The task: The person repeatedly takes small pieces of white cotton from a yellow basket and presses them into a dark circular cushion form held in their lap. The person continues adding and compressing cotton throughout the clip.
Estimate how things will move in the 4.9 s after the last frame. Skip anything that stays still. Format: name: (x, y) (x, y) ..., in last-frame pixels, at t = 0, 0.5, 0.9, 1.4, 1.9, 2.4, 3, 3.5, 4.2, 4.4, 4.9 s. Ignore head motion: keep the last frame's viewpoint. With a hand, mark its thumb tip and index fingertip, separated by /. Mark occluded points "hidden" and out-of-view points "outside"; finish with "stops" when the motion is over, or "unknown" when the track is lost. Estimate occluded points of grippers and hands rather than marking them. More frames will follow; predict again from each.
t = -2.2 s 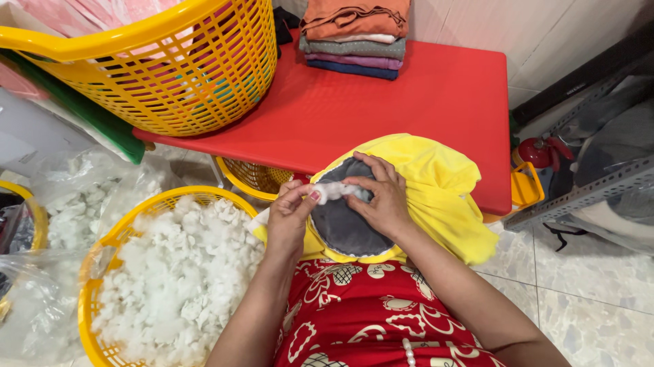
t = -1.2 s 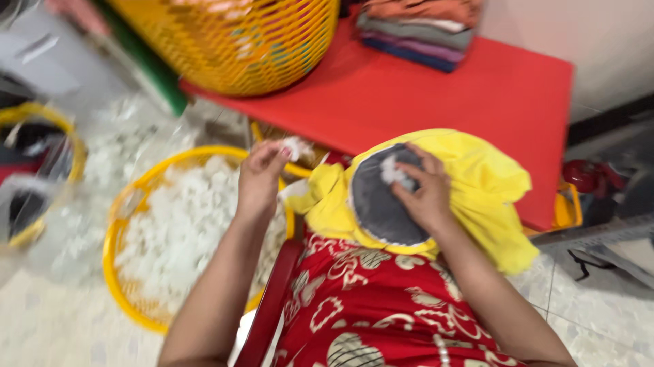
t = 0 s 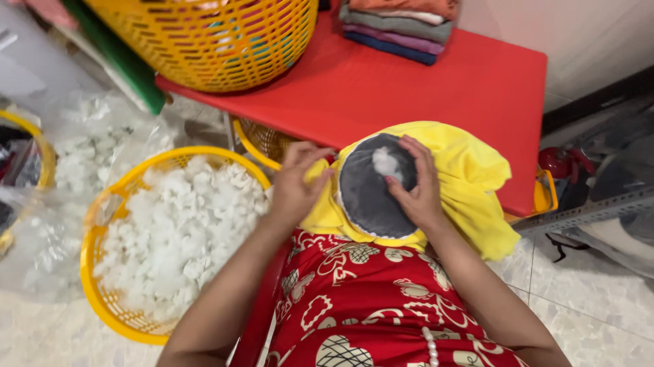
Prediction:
yellow fabric cover with round gray cushion: (383, 190) (386, 193) (383, 193) (385, 191) (386, 197) (384, 194) (381, 191) (383, 193) (387, 189) (386, 189) (361, 176)
white cotton tuft: (385, 162) (386, 167) (387, 171) (407, 159) (387, 167) (366, 169) (359, 173) (353, 182) (357, 182) (357, 179) (333, 162)
left hand: (333, 175)/(330, 153) (381, 199)/(367, 148) (385, 197)/(366, 148) (385, 196)/(363, 149) (377, 178)/(371, 145) (366, 173)/(366, 156) (361, 170)/(367, 155) (361, 177)/(365, 166) (365, 177)/(371, 161) (364, 179)/(370, 164) (346, 155)/(345, 141)
right hand: (389, 180)/(400, 145) (376, 184)/(368, 157) (402, 166)/(396, 161) (439, 157)/(433, 148) (392, 179)/(390, 166) (384, 174)/(377, 158) (369, 192)/(365, 162) (387, 181)/(376, 156) (383, 172)/(385, 161) (390, 183)/(391, 170) (372, 166)/(367, 146)

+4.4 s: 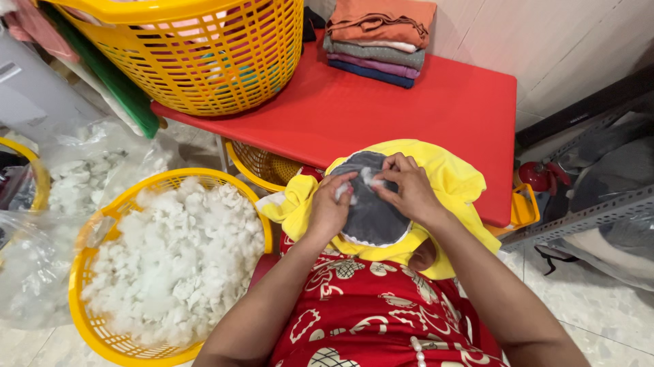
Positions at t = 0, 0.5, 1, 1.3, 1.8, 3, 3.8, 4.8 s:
yellow fabric cover with round gray cushion: (372, 201) (347, 188) (341, 181) (343, 176) (347, 183) (358, 178) (360, 192) (358, 196)
white cotton tuft: (343, 192) (321, 176) (324, 170) (313, 169) (332, 167) hidden hidden hidden
left hand: (351, 192)/(356, 177) (332, 168)/(331, 154) (330, 166)/(331, 162) (324, 160)/(324, 156) (343, 159)/(344, 152) (245, 284)/(243, 268) (353, 189)/(351, 175) (340, 172)/(338, 166)
right hand: (375, 195)/(376, 183) (358, 179)/(353, 160) (358, 166)/(353, 160) (361, 159)/(357, 151) (356, 168)/(347, 149) (361, 171)/(355, 146) (370, 182)/(371, 164) (358, 185)/(357, 170)

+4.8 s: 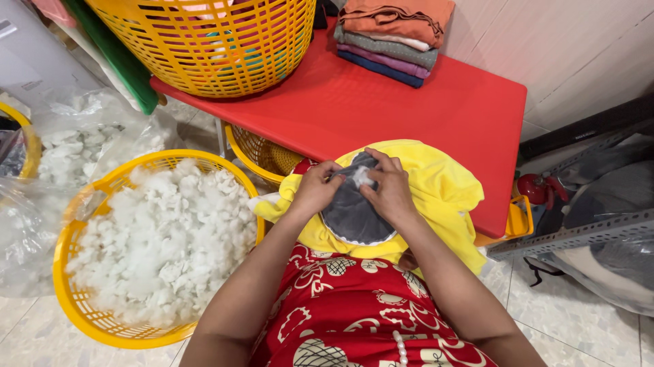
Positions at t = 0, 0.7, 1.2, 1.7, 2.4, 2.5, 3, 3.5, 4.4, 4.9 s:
white cotton tuft: (361, 177) (366, 178) (366, 177) (359, 171) (252, 183) (234, 213) hidden hidden hidden hidden
left hand: (344, 176)/(343, 170) (356, 185)/(350, 174) (364, 190)/(361, 173) (363, 178)/(356, 167) (254, 194)/(258, 184) (234, 222)/(228, 218) (209, 242)/(194, 236) (348, 168)/(349, 176) (327, 157)/(326, 161) (349, 178)/(334, 157)
right hand: (361, 190)/(362, 176) (368, 194)/(370, 177) (372, 189)/(376, 183) (379, 187)/(373, 177) (385, 184)/(377, 177) (382, 181)/(374, 174) (380, 178)/(372, 172) (365, 203)/(366, 175) (377, 182)/(383, 174) (368, 185)/(370, 167)

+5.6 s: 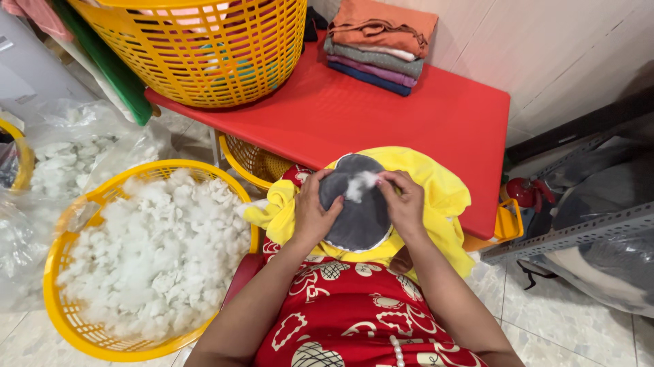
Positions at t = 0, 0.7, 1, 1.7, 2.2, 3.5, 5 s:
white cotton tuft: (363, 183) (338, 184) (330, 188) (344, 192) (346, 192) (333, 183) hidden
left hand: (342, 199)/(329, 170) (327, 185)/(330, 176) (333, 189)/(334, 177) (334, 193)/(334, 177) (350, 206)/(343, 182) (342, 181)/(341, 171) (245, 302)/(243, 310)
right hand: (378, 181)/(378, 177) (359, 188)/(355, 178) (345, 194)/(345, 170) (368, 201)/(369, 195) (362, 205)/(358, 179) (346, 199)/(345, 172) (368, 191)/(365, 184)

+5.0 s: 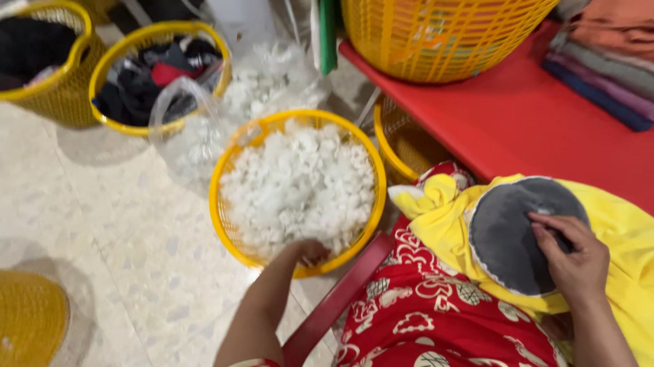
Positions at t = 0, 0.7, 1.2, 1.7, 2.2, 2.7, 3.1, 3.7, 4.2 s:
yellow fabric cover with round gray cushion: (528, 236) (516, 241) (511, 245) (514, 241) (516, 241) (513, 241) (507, 239) (518, 241) (514, 232)
white cotton tuft: hidden hidden (521, 225) (557, 224) (513, 209) (509, 220) (463, 182) (384, 164) hidden
left hand: (334, 262)/(329, 267) (467, 227)/(478, 204) (492, 241)/(512, 201) (503, 238)/(514, 192) (508, 209)/(517, 199) (499, 219)/(502, 210) (461, 182)/(465, 173) (389, 168)/(391, 159) (305, 236)/(308, 206)
right hand: (536, 230)/(535, 221) (527, 239)/(537, 214) (514, 233)/(518, 220) (561, 233)/(559, 226) (526, 238)/(551, 207) (519, 236)/(528, 223) (561, 231)/(567, 226) (538, 230)/(548, 209) (532, 227)/(537, 209)

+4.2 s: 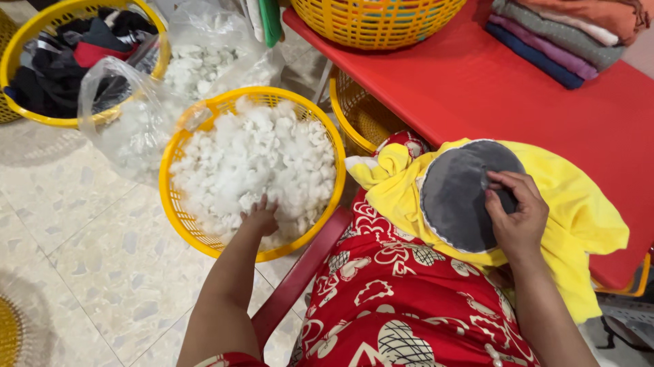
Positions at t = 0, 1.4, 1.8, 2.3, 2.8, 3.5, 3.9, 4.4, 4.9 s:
yellow fabric cover with round gray cushion: (473, 198) (463, 211) (473, 205) (476, 203) (470, 205) (470, 206) (478, 210) (477, 206) (483, 210)
white cotton tuft: hidden hidden (492, 188) (486, 185) (473, 187) (527, 181) (468, 184) (440, 185) (461, 185)
left hand: (278, 227)/(278, 197) (443, 172)/(435, 162) (446, 185)/(446, 176) (442, 176)/(440, 173) (438, 179)/(437, 175) (438, 178)/(435, 175) (472, 185)/(479, 166) (446, 187)/(451, 176) (460, 192)/(466, 177)
right hand: (489, 191)/(492, 174) (453, 209)/(459, 192) (481, 196)/(494, 187) (484, 198)/(494, 175) (465, 194)/(473, 183) (539, 184)/(532, 183) (479, 199)/(485, 180) (498, 183)/(496, 171) (472, 201)/(486, 178)

